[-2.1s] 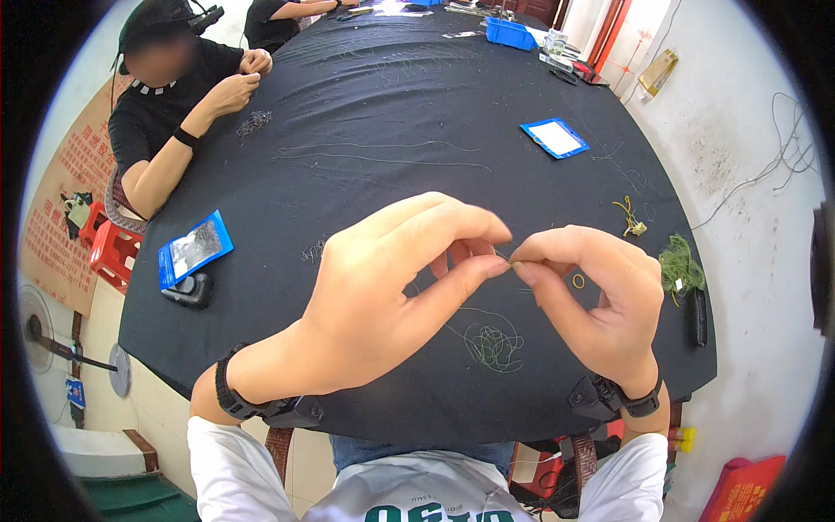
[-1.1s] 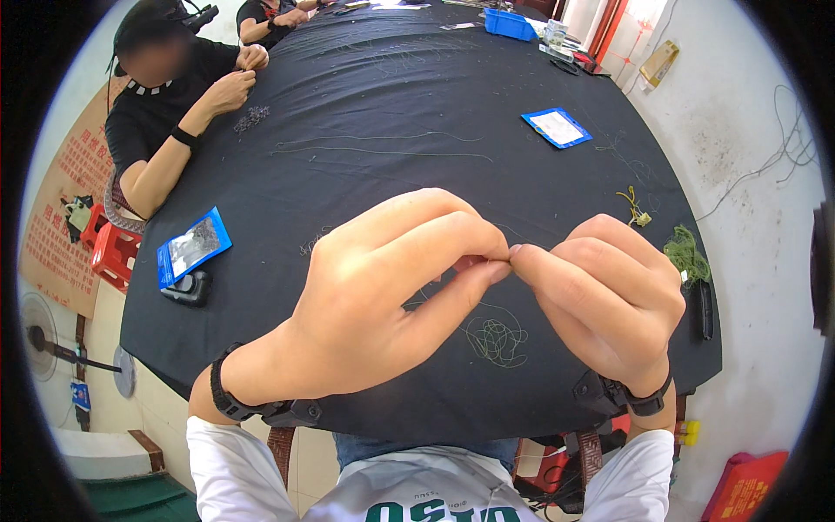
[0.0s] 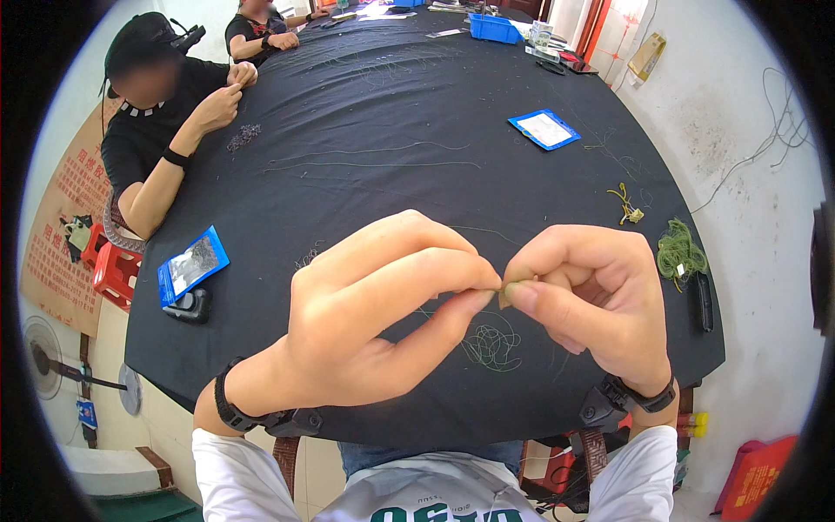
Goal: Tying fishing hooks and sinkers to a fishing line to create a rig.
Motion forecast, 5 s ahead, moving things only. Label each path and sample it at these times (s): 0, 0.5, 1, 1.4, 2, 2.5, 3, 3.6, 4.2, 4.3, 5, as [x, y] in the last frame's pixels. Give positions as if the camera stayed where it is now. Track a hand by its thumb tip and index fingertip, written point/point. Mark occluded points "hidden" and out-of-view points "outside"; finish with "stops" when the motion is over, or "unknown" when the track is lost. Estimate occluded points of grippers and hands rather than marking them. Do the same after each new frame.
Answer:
thin green fishing line: [501, 292] [501, 296] [499, 295] [498, 283] [495, 290] [496, 297] [494, 291] [481, 283] [466, 139] [460, 135] [483, 240]
small metal fishing hook: hidden hidden hidden [490, 290] [495, 290] [491, 293] [486, 296] hidden hidden hidden [496, 257]
left hand: [461, 293]/[480, 277] [475, 305]/[477, 280] [466, 297]/[477, 283] [452, 304]/[475, 277] [456, 294]/[468, 277] [460, 299]/[473, 288] [458, 309]/[477, 278] [440, 282]/[449, 269] [277, 103]/[298, 98] [269, 102]/[288, 96] [407, 187]/[433, 194]
right hand: [519, 296]/[506, 290] [518, 295]/[508, 289] [521, 298]/[509, 292] [523, 293]/[511, 287] [521, 293]/[515, 283] [511, 297]/[504, 291] [518, 295]/[504, 288] [512, 286]/[504, 277] [611, 208]/[604, 212] [614, 209]/[608, 213] [521, 254]/[523, 236]

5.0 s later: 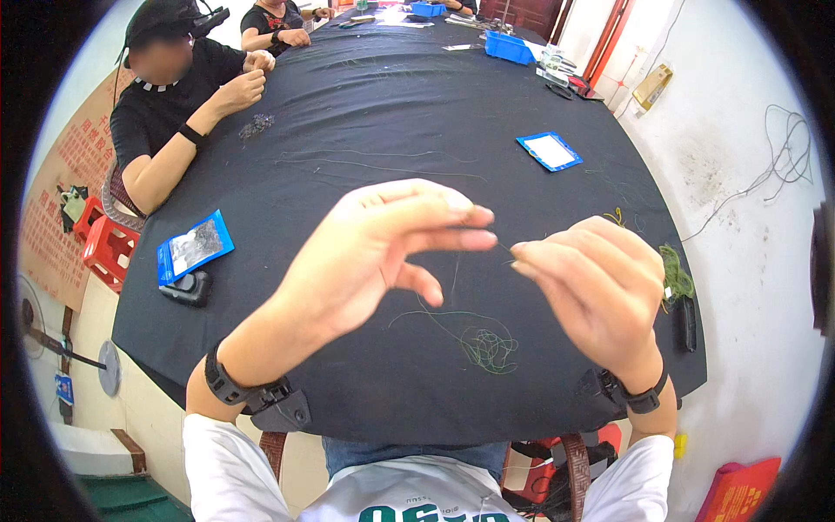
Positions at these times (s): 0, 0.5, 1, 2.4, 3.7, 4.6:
thin green fishing line: [502, 245] [497, 243] [504, 252] [492, 248] [499, 271] [500, 264]
small metal fishing hook: [511, 262] [499, 249] [507, 252] [492, 260] [501, 254] [491, 254]
left hand: [440, 191]/[460, 200] [473, 228]/[484, 235] [480, 247]/[488, 248] [461, 260]/[468, 242] [462, 254]/[478, 243] [457, 254]/[466, 244]
right hand: [533, 262]/[538, 245] [524, 267]/[522, 234] [534, 252]/[530, 240] [511, 265]/[496, 262] [498, 316]/[511, 291] [516, 296]/[526, 281]

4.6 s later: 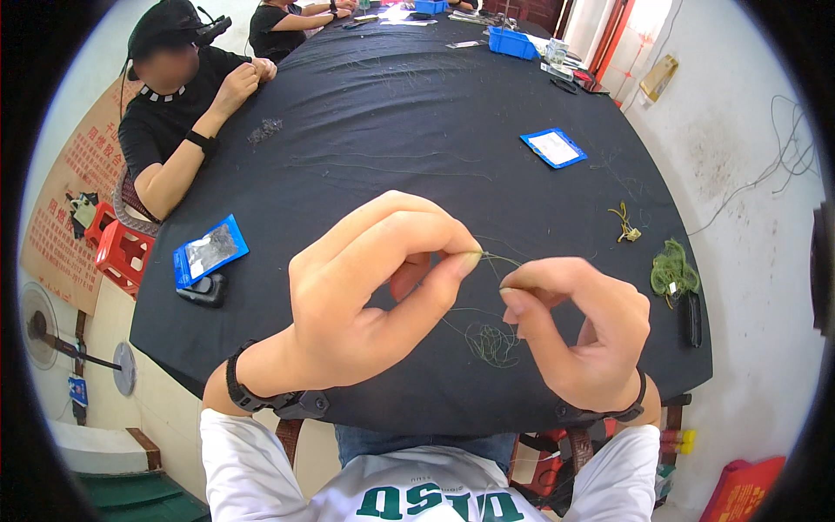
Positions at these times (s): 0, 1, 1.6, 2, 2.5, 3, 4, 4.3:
thin green fishing line: [493, 264] [498, 284] [515, 298] [524, 286] [528, 285] [511, 293] [522, 303] [519, 300]
small metal fishing hook: [484, 254] [487, 252] [504, 292] [515, 319] [516, 319] [511, 318] [514, 329] [514, 332]
left hand: [453, 254]/[460, 246] [452, 259]/[465, 243] [469, 282]/[487, 273] [482, 317]/[500, 301] [478, 312]/[498, 303] [475, 314]/[493, 304] [476, 318]/[492, 309] [479, 332]/[492, 328]
right hand: [512, 293]/[519, 279] [503, 337]/[525, 316] [537, 317]/[550, 295] [542, 269]/[554, 256] [537, 259]/[548, 250] [519, 268]/[521, 260] [548, 306]/[556, 280] [535, 283]/[540, 260]

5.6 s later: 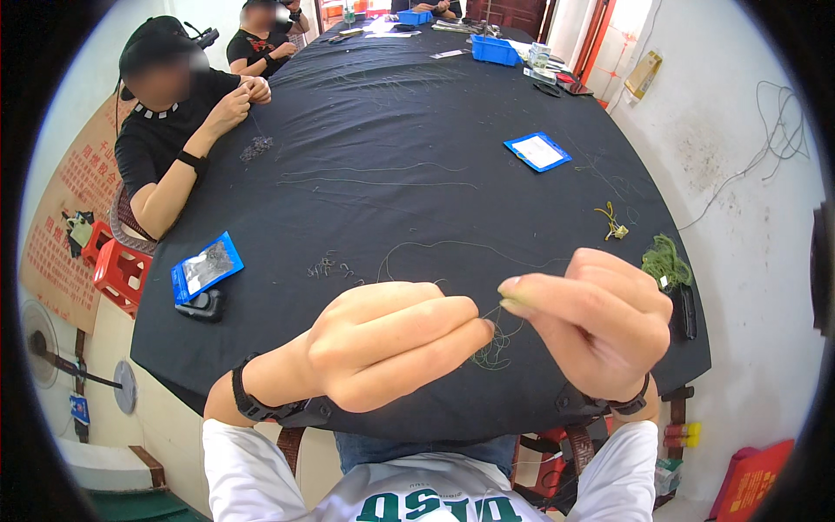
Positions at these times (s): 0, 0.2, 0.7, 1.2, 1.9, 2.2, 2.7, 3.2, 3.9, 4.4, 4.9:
thin green fishing line: [497, 315] [500, 310] [504, 307] [499, 311] [485, 348] [485, 326] [494, 325] [494, 310] [486, 313] [496, 315] [492, 333]
small metal fishing hook: hidden hidden [499, 331] [492, 333] [485, 328] [481, 325] [498, 342] [485, 307] [486, 301] hidden hidden
left hand: [464, 328]/[469, 328] [464, 336]/[473, 333] [458, 330]/[475, 329] [454, 329]/[471, 330] [459, 342]/[469, 341] [446, 322]/[458, 320] [465, 345]/[478, 335] [452, 318]/[466, 307] [455, 302]/[466, 295] [467, 335]/[482, 328] [462, 332]/[472, 331]

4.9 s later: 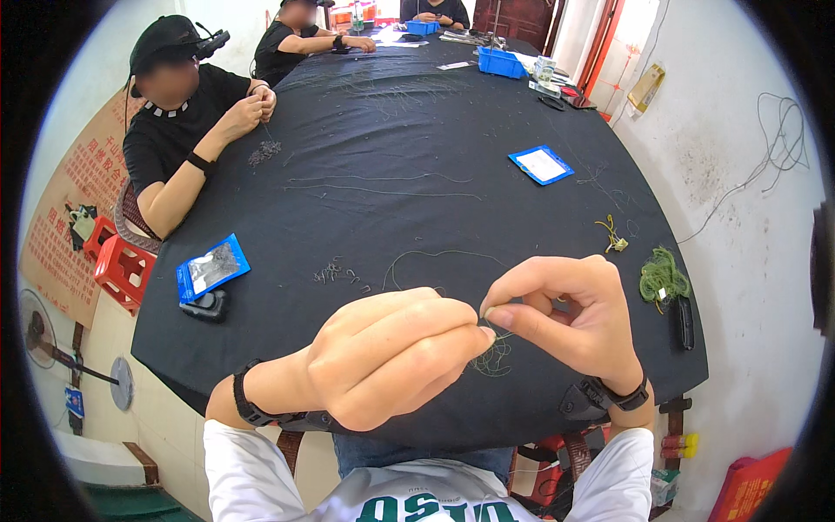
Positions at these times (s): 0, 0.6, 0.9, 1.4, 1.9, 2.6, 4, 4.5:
thin green fishing line: [497, 337] [497, 311] [500, 322] [490, 317] [501, 319] [502, 325] [498, 322] [505, 321]
small metal fishing hook: hidden hidden hidden [492, 314] [505, 343] hidden [497, 321] [497, 316]
left hand: [468, 336]/[479, 334] [456, 315]/[470, 300] [463, 333]/[484, 329] [457, 321]/[467, 303] [471, 341]/[486, 338] [468, 327]/[487, 315] [459, 326]/[479, 310] [461, 317]/[479, 306]
right hand: [497, 314]/[492, 302] [487, 352]/[482, 343] [519, 315]/[518, 300] [487, 334]/[477, 326] [519, 299]/[519, 282] unknown

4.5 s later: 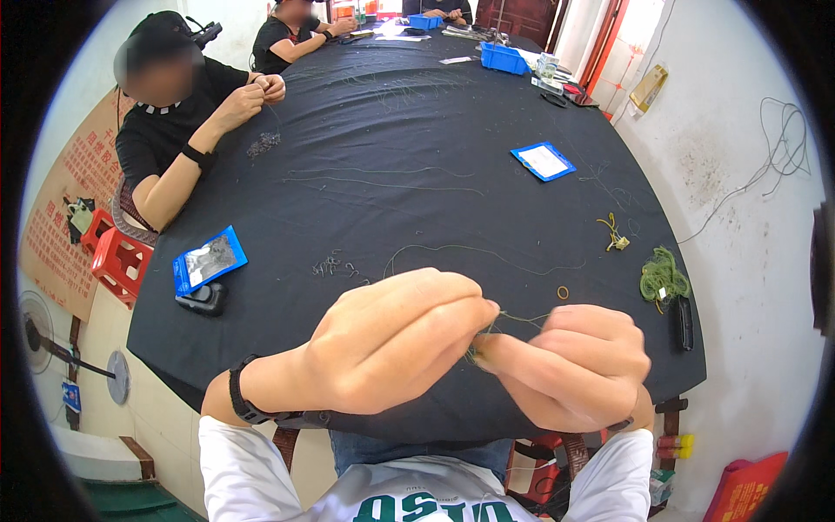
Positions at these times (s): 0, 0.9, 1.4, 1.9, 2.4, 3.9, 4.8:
thin green fishing line: [510, 317] [500, 332] [502, 275] [487, 292] [493, 296] [471, 280] [514, 252]
small metal fishing hook: [502, 312] [490, 291] [483, 280] [487, 291] [493, 295] hidden hidden
left hand: [465, 313]/[485, 301] [461, 321]/[479, 315] [453, 282]/[461, 276] [457, 294]/[464, 290] [464, 307]/[471, 290] [453, 301]/[454, 285] [457, 276]/[457, 270]
right hand: [503, 350]/[497, 334] [491, 322]/[483, 309] [551, 221]/[529, 207] [502, 300]/[506, 285] [509, 298]/[508, 288] [483, 296]/[481, 284] [606, 195]/[578, 204]

